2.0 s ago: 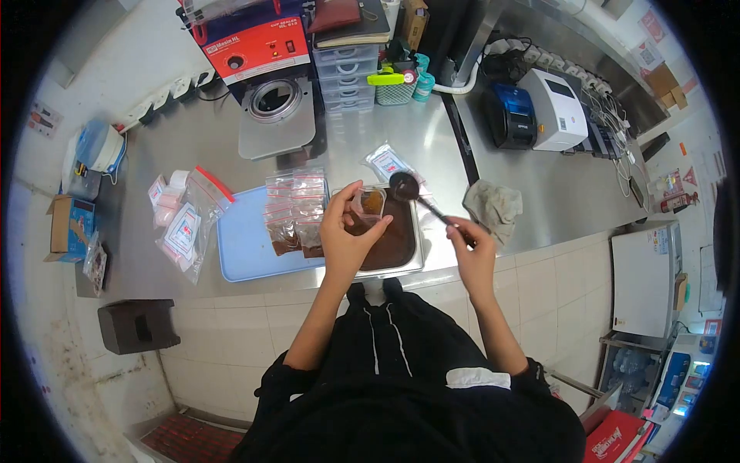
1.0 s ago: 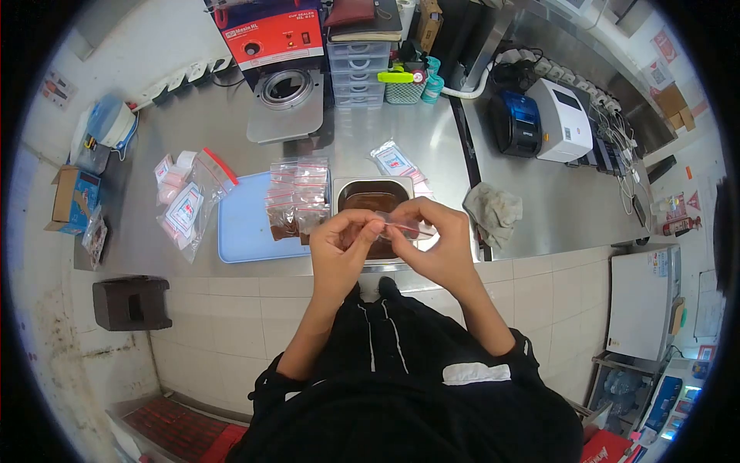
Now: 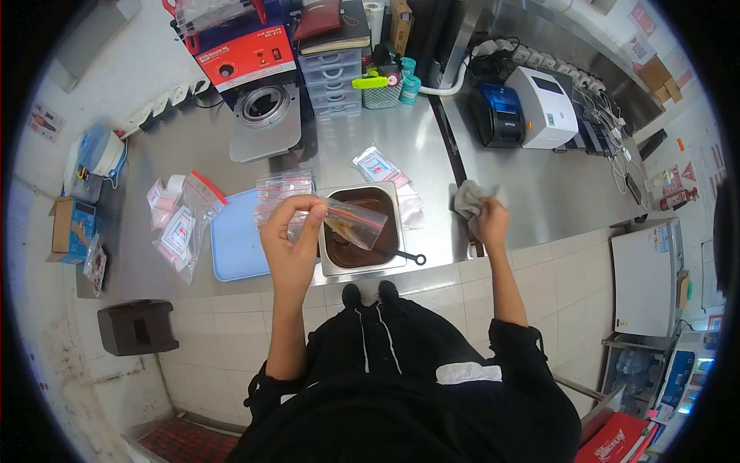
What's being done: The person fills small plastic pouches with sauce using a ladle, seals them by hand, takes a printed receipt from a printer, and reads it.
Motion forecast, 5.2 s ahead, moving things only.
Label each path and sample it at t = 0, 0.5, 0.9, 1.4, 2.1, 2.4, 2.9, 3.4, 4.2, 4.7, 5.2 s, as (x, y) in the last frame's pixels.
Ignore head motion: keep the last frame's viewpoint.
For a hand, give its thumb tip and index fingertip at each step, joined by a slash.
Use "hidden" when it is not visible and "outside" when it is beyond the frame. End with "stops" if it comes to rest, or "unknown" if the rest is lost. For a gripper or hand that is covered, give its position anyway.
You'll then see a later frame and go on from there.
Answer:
small clear zip pouch: (353, 223) (335, 238) (320, 251) (282, 237) (274, 241) stops
small clear zip pouch: hidden hidden hidden (422, 207) (430, 203) (364, 240) (373, 255) (386, 237) (393, 247) (385, 258) (388, 256)
grey wiping cloth: (475, 205) (382, 262) (416, 247) (487, 212) stops
left hand: (320, 206)/(318, 208) (383, 238)/(377, 217) (281, 241)/(283, 243) (262, 226)/(262, 228) (299, 231)/(291, 216) (348, 242)/(361, 239) (360, 249)/(352, 254) (359, 246)/(347, 244) (380, 272)/(382, 270) (378, 268)/(378, 272) (388, 267)/(382, 278)
right hand: (479, 204)/(483, 202) (392, 254)/(380, 210) (419, 233)/(431, 220) (430, 202)/(426, 195) (427, 196)/(428, 192) (364, 273)/(367, 261) (391, 251)/(403, 234) (383, 266)/(385, 263) (390, 284)/(393, 260) (392, 281)/(390, 253) (385, 284)/(393, 280)

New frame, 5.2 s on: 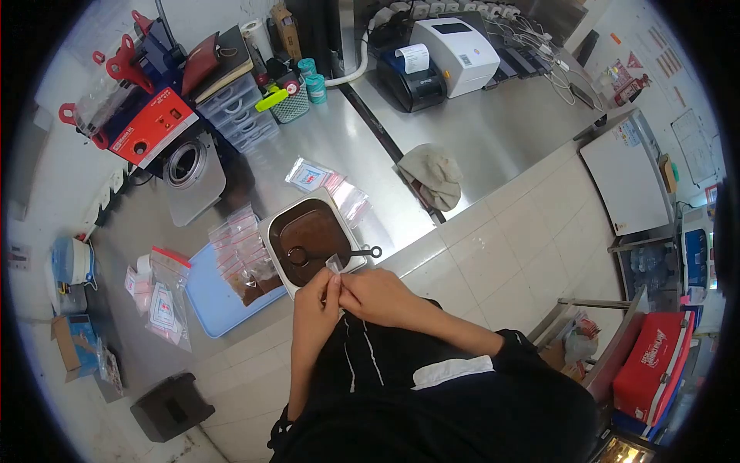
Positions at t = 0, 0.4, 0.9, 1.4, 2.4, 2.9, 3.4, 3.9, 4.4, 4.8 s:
black sauce ladle: (324, 255) (324, 255) (324, 255) (324, 255) (327, 248) (341, 264) (332, 221) (344, 225) (340, 219) (337, 214)
small clear zip pouch: (334, 265) (326, 253) (327, 271) (323, 301) (236, 326) (231, 320) (246, 285) (258, 262) (258, 259) (272, 243)
left hand: (337, 276)/(337, 288) (330, 278)/(329, 293) (319, 296)/(312, 292) (344, 308)/(323, 274) (255, 326)/(215, 319) (253, 322)/(209, 313) (269, 288)/(232, 275) (281, 267)/(245, 251) (277, 264)/(243, 249) (291, 251)/(258, 231)
right hand: (341, 293)/(350, 285) (335, 289)/(345, 291) (348, 280)/(356, 266) (333, 292)/(346, 275) (338, 246)/(327, 245) (355, 265)/(354, 261) (351, 238)/(344, 229) (363, 236)/(361, 228) (360, 236)/(356, 227) (362, 228)/(357, 218)

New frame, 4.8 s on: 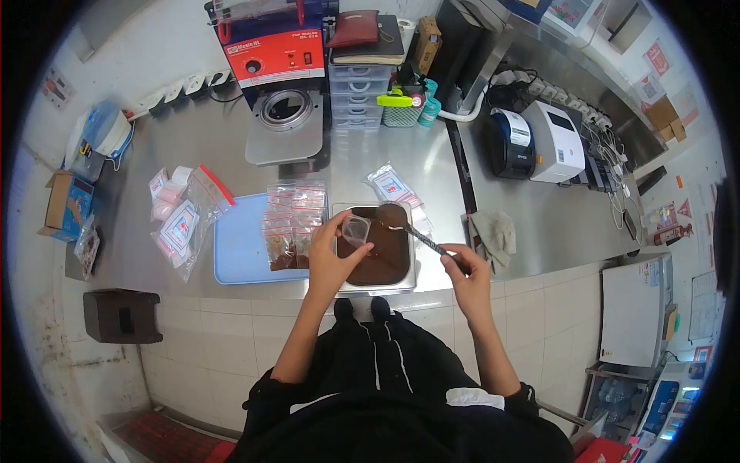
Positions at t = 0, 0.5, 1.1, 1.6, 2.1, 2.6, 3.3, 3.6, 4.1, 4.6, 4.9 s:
black sauce ladle: (419, 235) (422, 215) (422, 219) (390, 260) stops
small clear zip pouch: (354, 230) (378, 222) (378, 223) (363, 235) (375, 272) (372, 290) (275, 262) (282, 253) (326, 234) hidden hidden
printed paper receipt: (516, 127) (516, 127) (516, 127) (516, 127) (516, 127) (516, 127) (516, 127) (516, 127) (515, 127) (532, 116) (576, 182)
left hand: (368, 246)/(347, 212) (396, 240)/(372, 202) (395, 236)/(373, 199) (384, 250)/(363, 212) (364, 264)/(364, 261) (383, 284)/(379, 285) (256, 251)/(260, 251) (266, 242)/(258, 235) (285, 265)/(263, 261) (491, 218)/(485, 208) (513, 169)/(506, 153)
right hand: (443, 259)/(442, 248) (462, 251)/(461, 236) (452, 252)/(452, 238) (407, 267)/(416, 247) (401, 285)/(402, 281) (396, 292)/(405, 290) (435, 285)/(433, 283) (467, 266)/(468, 257) (518, 119)/(524, 113) (538, 100)/(526, 88) (588, 195)/(584, 157)

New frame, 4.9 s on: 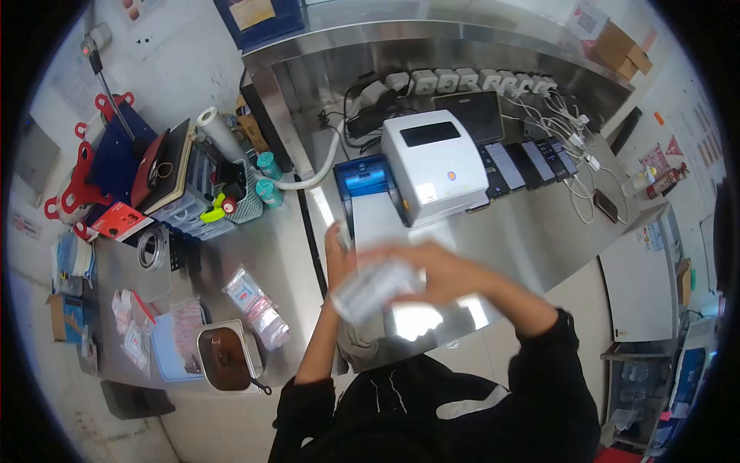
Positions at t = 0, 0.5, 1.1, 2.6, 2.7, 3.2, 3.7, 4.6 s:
printed paper receipt: (375, 284) (443, 269) (560, 299) outside outside outside outside hidden
left hand: (354, 241)/(340, 223) (354, 210)/(339, 196) (546, 290)/(553, 304) outside outside outside unknown
right hand: (395, 305)/(356, 254) (486, 318)/(481, 317) (570, 328)/(560, 319) outside outside outside unknown

